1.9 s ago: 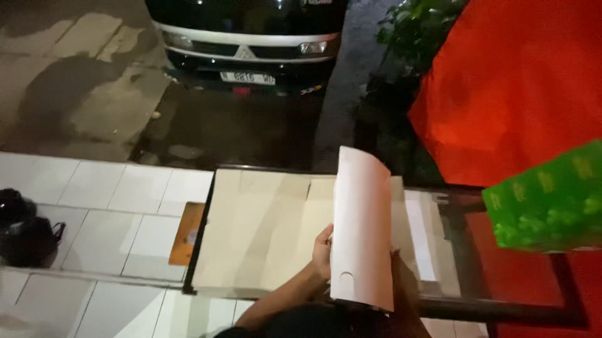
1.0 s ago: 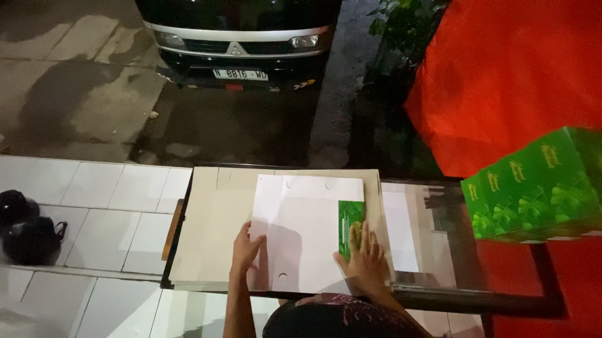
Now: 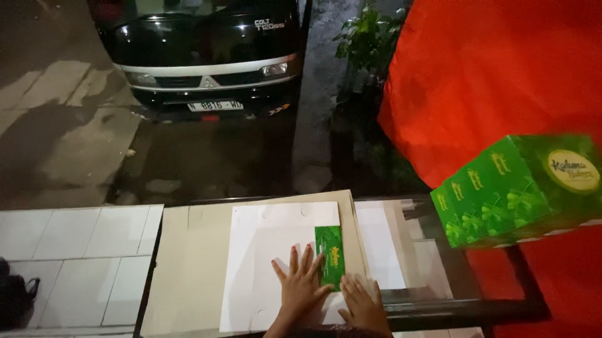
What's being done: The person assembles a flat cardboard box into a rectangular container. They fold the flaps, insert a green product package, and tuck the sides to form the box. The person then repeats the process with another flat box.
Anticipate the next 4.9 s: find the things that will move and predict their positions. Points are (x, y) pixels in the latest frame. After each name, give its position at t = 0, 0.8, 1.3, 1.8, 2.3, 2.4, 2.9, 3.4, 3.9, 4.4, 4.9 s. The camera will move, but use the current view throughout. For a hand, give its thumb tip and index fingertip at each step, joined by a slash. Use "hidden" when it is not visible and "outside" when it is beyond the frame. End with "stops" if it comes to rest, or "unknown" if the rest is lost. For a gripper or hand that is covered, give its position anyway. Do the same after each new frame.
flat cardboard box blank with green and white print: (285, 267) (289, 265) (279, 274) (277, 266) (278, 268) (277, 268) (280, 270) (281, 264) (276, 262) (288, 261) (310, 251)
left hand: (335, 288)/(321, 253) (337, 288)/(319, 250) (324, 288)/(309, 259) (324, 237)/(326, 218) (322, 233)/(327, 217) (323, 229)/(327, 214) (329, 224)/(324, 206) (326, 227)/(318, 209) (239, 290)/(209, 282) (229, 291)/(239, 275) (237, 331)/(260, 284)
right hand: (339, 309)/(341, 280) (336, 259)/(336, 239) (323, 270)/(330, 241) (321, 264)/(328, 240) (327, 250)/(328, 230) (329, 256)/(331, 235) (341, 295)/(341, 276) (343, 292)/(345, 280) (330, 287)/(338, 263) (356, 320)/(339, 261) (306, 310)/(344, 256)

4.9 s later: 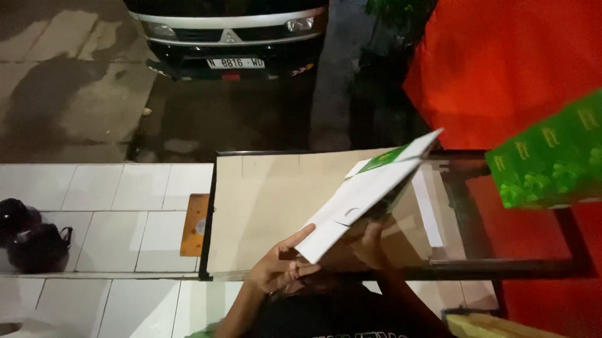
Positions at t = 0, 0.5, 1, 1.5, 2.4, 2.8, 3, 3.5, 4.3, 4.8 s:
flat cardboard box blank with green and white print: (367, 199) (320, 193) (336, 235) (318, 234) (306, 230) (297, 230) (296, 227) (291, 227) stops
left hand: (298, 266)/(314, 229) (269, 220)/(269, 229) (187, 227)/(193, 231) (326, 251)/(319, 213) (360, 248)/(344, 221) (369, 235)/(369, 214) (366, 233)/(365, 211) (361, 227)/(356, 209) (365, 228)/(363, 210) (365, 231)/(363, 212)
right hand: (361, 254)/(400, 206) (359, 219)/(409, 199) (501, 245)/(478, 232) (441, 221)/(417, 203) (375, 223)/(382, 209) (372, 225)/(380, 207) (367, 216)/(375, 197) (355, 208)/(372, 185) (364, 251)/(380, 231) (372, 274)/(382, 255)

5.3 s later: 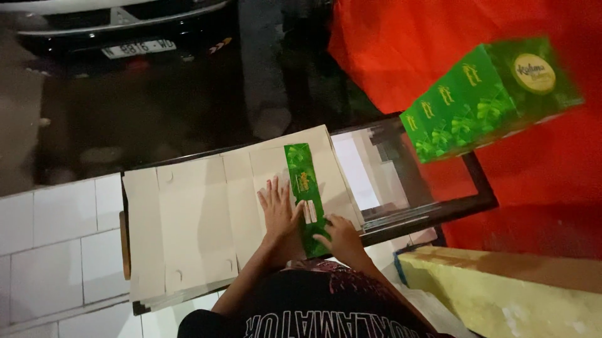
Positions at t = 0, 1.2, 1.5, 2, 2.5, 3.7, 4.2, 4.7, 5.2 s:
flat cardboard box blank with green and white print: (228, 218) (231, 213) (230, 212) (225, 216) (227, 212) (228, 202) (230, 203) (235, 203) (238, 206)
left hand: (302, 202)/(287, 179) (315, 244)/(305, 218) (308, 243)/(306, 220) (305, 251)/(304, 232) (304, 246)/(305, 226) (308, 232)/(304, 215) (308, 233)/(304, 216) (306, 237)/(303, 218) (313, 239)/(309, 222)
right hand: (316, 239)/(326, 228) (350, 215)/(339, 204) (343, 209)/(336, 204) (325, 202)/(315, 187) (318, 204)/(314, 181) (311, 198)/(313, 173) (317, 198)/(319, 176) (325, 196)/(326, 170) (338, 194)/(332, 176)

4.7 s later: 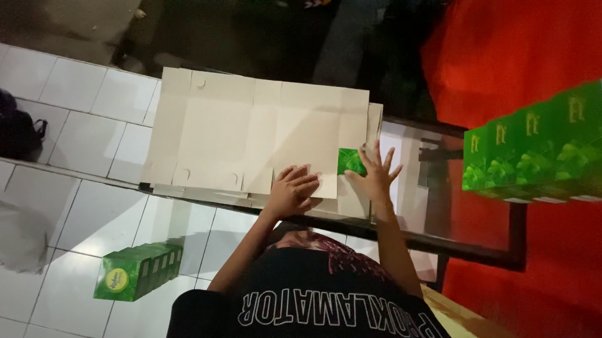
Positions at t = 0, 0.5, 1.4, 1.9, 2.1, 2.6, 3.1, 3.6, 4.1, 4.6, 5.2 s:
flat cardboard box blank with green and white print: (262, 138) (263, 142) (267, 146) (270, 148) (270, 148) (269, 149) (270, 145) (269, 148) (274, 145) (278, 142) (277, 140)
left hand: (311, 200)/(317, 182) (317, 204)/(320, 188) (302, 199)/(314, 187) (318, 207)/(316, 187) (312, 198)/(318, 187) (296, 180)/(298, 177) (301, 165)/(292, 142) (301, 163)/(297, 140) (304, 160)/(299, 140) (297, 174)/(298, 144) (298, 176)/(299, 141)
right hand: (345, 172)/(359, 149) (358, 177)/(360, 159) (367, 179)/(376, 163) (359, 175)/(377, 157) (348, 178)/(357, 157) (352, 185)/(346, 171) (338, 177)/(351, 157) (334, 178)/(341, 157) (314, 178)/(315, 155) (312, 173)/(314, 152) (303, 173)/(314, 151)

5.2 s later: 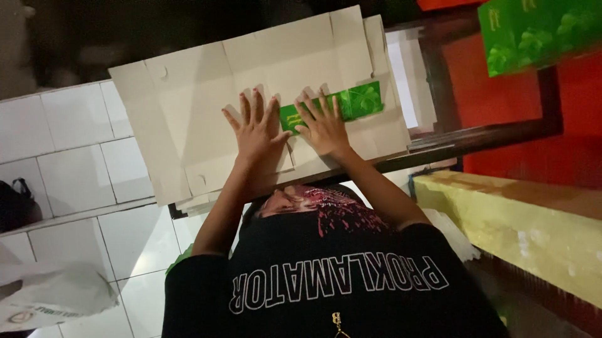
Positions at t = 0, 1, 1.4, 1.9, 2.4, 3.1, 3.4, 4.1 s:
flat cardboard box blank with green and white print: (252, 105) (261, 102) (266, 105) (285, 93) (289, 94) (325, 100) (325, 99) (331, 95)
left hand: (292, 134)/(275, 97) (303, 139)/(286, 99) (307, 140)/(287, 103) (293, 168)/(286, 139) (275, 147)/(279, 140) (331, 165)/(334, 150) (336, 164)/(332, 142) (346, 148)/(333, 119)
right hand: (295, 129)/(296, 99) (346, 118)/(349, 87) (356, 114)/(352, 88) (319, 140)/(309, 119) (325, 138)/(316, 127) (347, 127)/(355, 104) (343, 123)/(353, 92) (342, 124)/(340, 93)

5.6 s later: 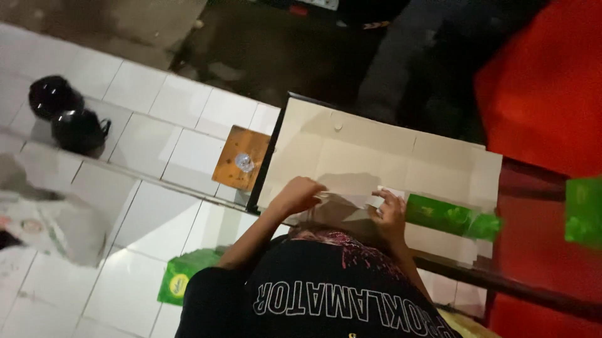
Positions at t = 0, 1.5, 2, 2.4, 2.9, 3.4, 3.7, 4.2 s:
flat cardboard box blank with green and white print: (384, 188) (394, 190) (396, 184) (386, 170) (385, 163) (384, 166) (396, 173) (403, 182)
left hand: (322, 204)/(331, 192) (321, 200)/(316, 176) (314, 188)/(311, 166) (283, 181)/(281, 166) (273, 206)/(294, 183) (306, 177)/(296, 177) (318, 179)/(317, 160) (319, 194)/(320, 169)
right hand: (366, 208)/(373, 205) (318, 209)/(320, 184) (309, 199)/(309, 177) (331, 212)/(326, 188) (333, 207)/(329, 188) (325, 203)/(331, 178) (320, 196)/(325, 172) (324, 199)/(328, 178)

